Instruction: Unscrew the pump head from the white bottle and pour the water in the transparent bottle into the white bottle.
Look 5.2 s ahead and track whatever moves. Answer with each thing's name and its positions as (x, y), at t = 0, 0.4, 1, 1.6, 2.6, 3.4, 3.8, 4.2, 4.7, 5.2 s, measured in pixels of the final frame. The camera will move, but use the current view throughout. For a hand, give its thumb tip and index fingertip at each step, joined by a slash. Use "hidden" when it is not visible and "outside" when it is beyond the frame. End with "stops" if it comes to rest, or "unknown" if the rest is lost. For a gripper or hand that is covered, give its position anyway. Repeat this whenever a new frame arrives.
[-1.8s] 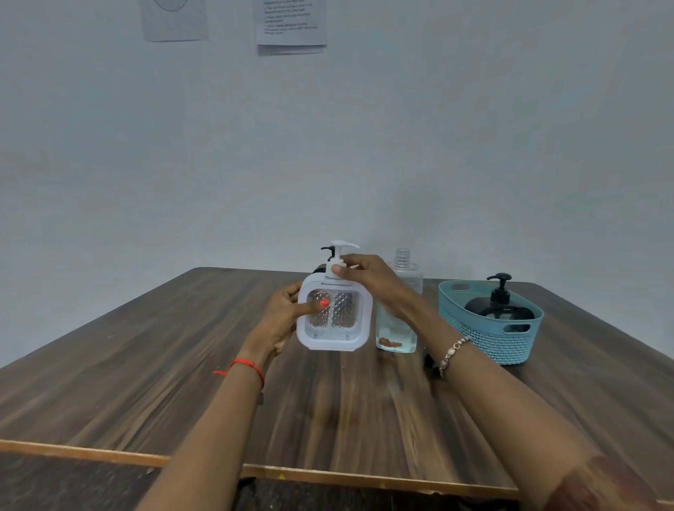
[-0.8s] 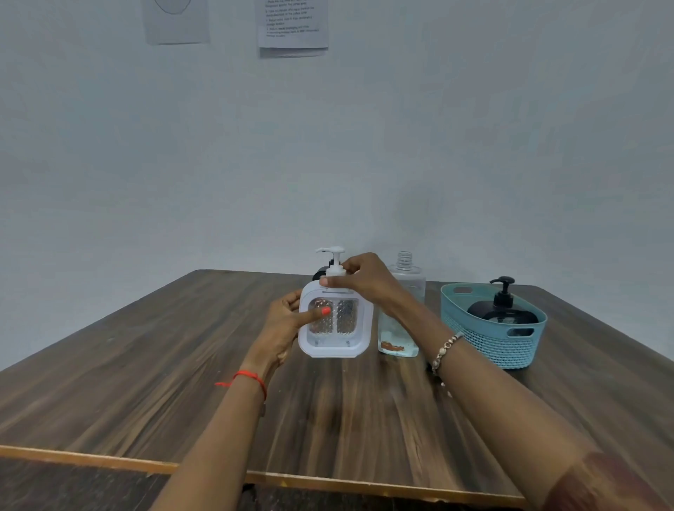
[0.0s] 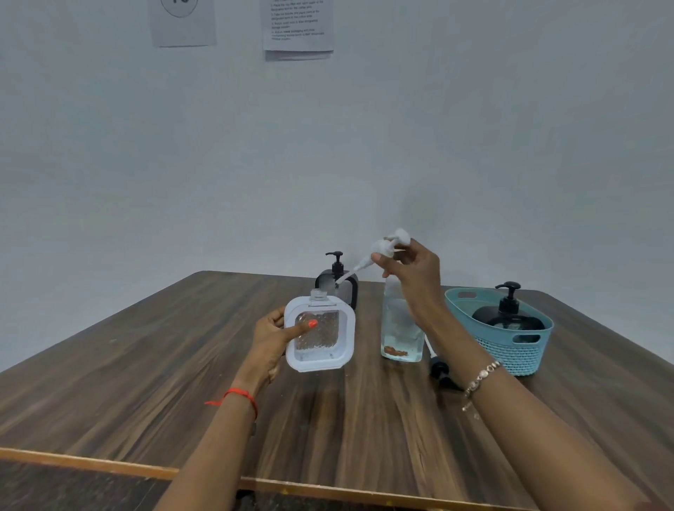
white square dispenser bottle: (320, 333) (322, 328) (335, 312) (342, 305) (334, 287) (349, 297) (350, 301) (350, 302) (347, 303) (345, 306)
white pump head: (383, 249) (370, 383) (413, 372) stops
tall transparent bottle: (402, 317) (402, 317) (402, 317) (401, 311) (409, 275) (428, 281) (431, 280) (430, 280) stops
left hand: (314, 325)/(307, 308) (316, 315)/(307, 306) (330, 299)/(320, 292) (340, 295)/(325, 285) (346, 284)/(321, 270) (360, 296)/(333, 279) (363, 299)/(337, 282) (361, 300)/(337, 285) (358, 302)/(332, 287) (356, 302)/(329, 288)
right hand: (374, 256)/(382, 239) (377, 378)/(361, 369) (407, 309)/(433, 282) (384, 299)/(405, 282) (390, 282)/(388, 245) (411, 283)/(398, 252) (413, 283)/(399, 251) (414, 282)/(398, 252) (410, 283)/(395, 252) (407, 283)/(392, 251)

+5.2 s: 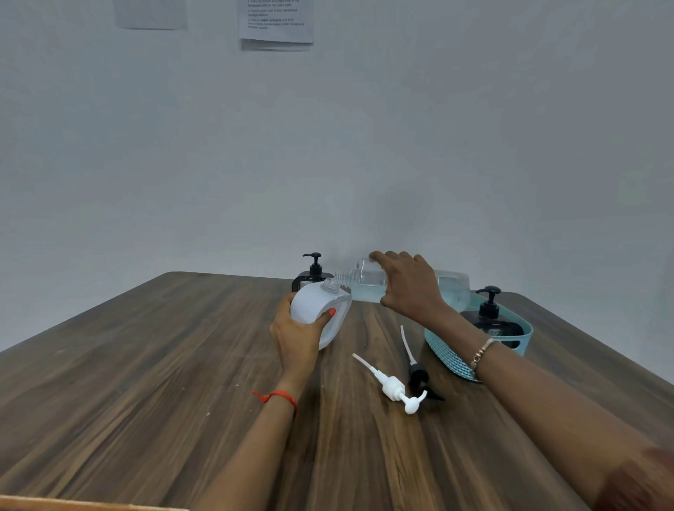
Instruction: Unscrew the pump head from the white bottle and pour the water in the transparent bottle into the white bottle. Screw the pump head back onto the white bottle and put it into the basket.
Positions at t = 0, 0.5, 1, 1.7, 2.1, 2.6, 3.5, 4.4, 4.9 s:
white square dispenser bottle: (321, 312) (320, 313) (319, 314) (318, 318) (318, 319) (316, 316) (302, 322) (327, 323) (359, 322)
white pump head: (394, 388) (394, 388) (394, 388) (394, 388) (394, 388) (394, 388) (394, 388) (424, 288) (414, 234)
tall transparent bottle: (405, 284) (403, 285) (399, 286) (393, 290) (394, 290) (391, 292) (369, 304) (416, 330) (416, 330)
left hand: (333, 308)/(305, 293) (332, 309)/(303, 294) (332, 310)/(303, 296) (331, 313)/(301, 300) (331, 314)/(302, 298) (330, 311)/(301, 297) (308, 308)/(286, 299) (331, 308)/(309, 297) (362, 306)/(337, 290)
right hand: (387, 287)/(371, 254) (387, 287)/(370, 254) (386, 289)/(368, 254) (382, 292)/(367, 258) (382, 292)/(367, 259) (377, 307)/(370, 266) (371, 311)/(373, 290) (430, 296)/(426, 284) (437, 234)/(409, 226)

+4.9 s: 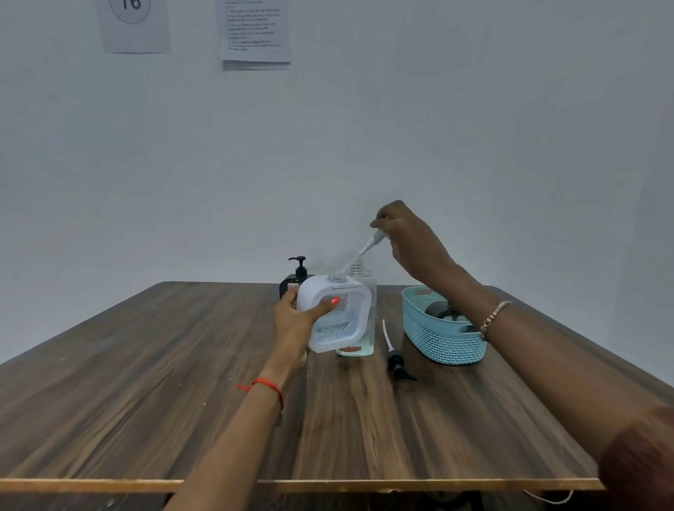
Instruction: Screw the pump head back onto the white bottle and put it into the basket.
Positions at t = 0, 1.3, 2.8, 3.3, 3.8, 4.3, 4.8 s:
white square dispenser bottle: (336, 313) (357, 325) (364, 337) (361, 336) (362, 335) (368, 339) (387, 347)
white pump head: (379, 234) (357, 273) (368, 288) (363, 289) (365, 288) (369, 288) (383, 293)
left hand: (337, 298)/(316, 286) (354, 317)/(343, 297) (362, 326)/(350, 308) (357, 326)/(345, 307) (359, 325)/(348, 306) (365, 325)/(352, 312) (382, 333)/(374, 320)
right hand: (399, 233)/(375, 227) (351, 287)/(358, 277) (349, 300)/(357, 297) (364, 302)/(358, 286) (362, 300)/(360, 285) (354, 297)/(364, 292) (362, 300)/(380, 303)

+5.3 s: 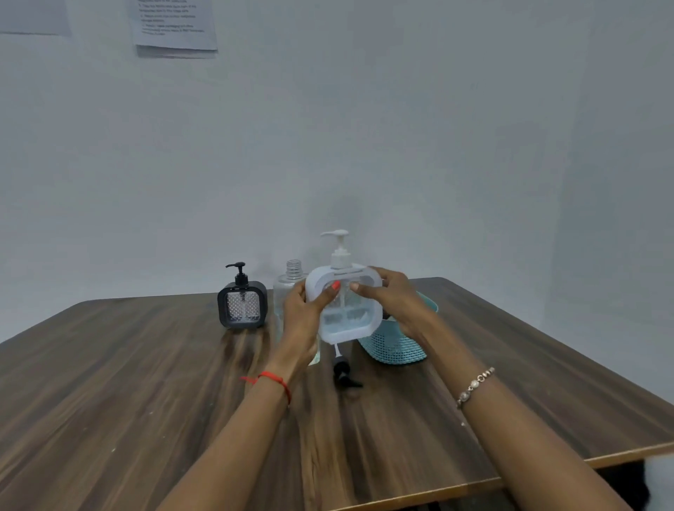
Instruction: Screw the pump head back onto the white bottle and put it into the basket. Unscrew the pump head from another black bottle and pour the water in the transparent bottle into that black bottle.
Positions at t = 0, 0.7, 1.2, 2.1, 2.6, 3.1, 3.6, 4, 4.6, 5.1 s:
white square dispenser bottle: (344, 302) (377, 252) (386, 294) (381, 299) (373, 302) stops
white pump head: (341, 256) (377, 223) (385, 276) (385, 286) stops
black square dispenser bottle: (243, 306) (243, 306) (243, 306) (243, 306) (243, 306) (243, 306) (242, 304) (234, 304) (212, 319) (234, 358)
black pump head with short tube: (241, 278) (241, 278) (241, 278) (241, 278) (241, 278) (241, 278) (240, 278) (236, 274) (211, 280) (236, 307)
left hand: (339, 285)/(330, 277) (376, 243)/(359, 231) (383, 290)/(382, 285) (385, 298)/(376, 296) (307, 241)/(316, 248) (222, 304)/(221, 302) (232, 302)/(217, 299) (227, 296)/(214, 297) (210, 314)/(198, 304) (224, 356)/(230, 327)
right hand: (349, 286)/(355, 270) (393, 241)/(393, 222) (408, 294)/(398, 285) (414, 284)/(403, 287) (327, 220)/(318, 217) (234, 313)/(236, 305) (246, 302)/(272, 287) (251, 299)/(256, 291) (208, 295)/(229, 279) (219, 319)/(234, 318)

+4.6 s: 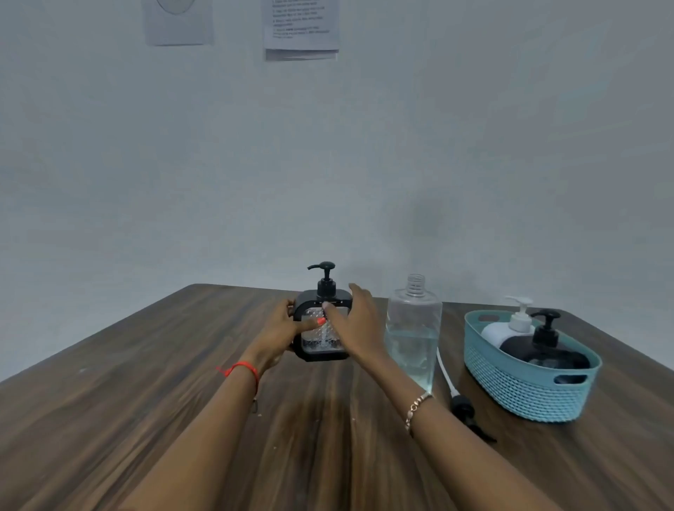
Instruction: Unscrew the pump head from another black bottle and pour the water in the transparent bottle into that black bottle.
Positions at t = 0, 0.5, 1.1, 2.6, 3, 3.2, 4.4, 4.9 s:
tall transparent bottle: (412, 338) (412, 338) (412, 338) (412, 338) (412, 338) (412, 338) (423, 331) (451, 320)
black square dispenser bottle: (323, 327) (354, 379) (365, 385) (341, 388) (337, 374) (338, 371) (350, 347) (356, 343)
black pump head with short tube: (326, 286) (362, 322) (375, 325) (446, 301) (423, 443) stops
left hand: (322, 321)/(309, 307) (346, 376)/(350, 342) (359, 382)/(353, 348) (344, 382)/(322, 355) (342, 368)/(323, 344) (343, 367)/(323, 343) (356, 343)/(332, 323) (365, 340)/(337, 319)
right hand: (326, 302)/(344, 286) (345, 334)/(357, 333) (360, 339)/(378, 336) (429, 302)/(437, 293) (434, 440)/(404, 429) (446, 442)/(405, 428) (400, 332)/(418, 297) (442, 329)/(430, 281)

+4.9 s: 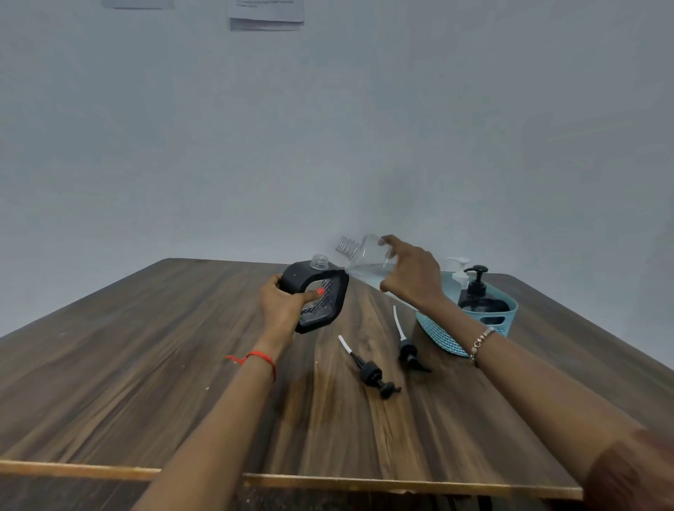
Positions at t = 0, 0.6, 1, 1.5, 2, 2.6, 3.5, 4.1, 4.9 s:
tall transparent bottle: (396, 275) (411, 276) (413, 272) (413, 274) (411, 276) (411, 276) (406, 276) (403, 277) (397, 278)
black square dispenser bottle: (316, 296) (324, 294) (324, 298) (326, 301) (325, 305) (324, 308) (319, 311) (316, 314) (313, 317)
left hand: (323, 293)/(300, 277) (333, 297)/(309, 281) (333, 301)/(309, 286) (336, 302)/(311, 287) (333, 308)/(309, 289) (333, 309)/(308, 292) (328, 312)/(302, 294) (326, 316)/(301, 298) (322, 318)/(296, 300)
right hand: (388, 282)/(380, 243) (403, 279)/(385, 244) (402, 273)/(383, 240) (401, 274)/(382, 241) (399, 276)/(378, 242) (398, 277)/(378, 244) (394, 277)/(372, 247) (391, 277)/(368, 248) (385, 278)/(363, 248)

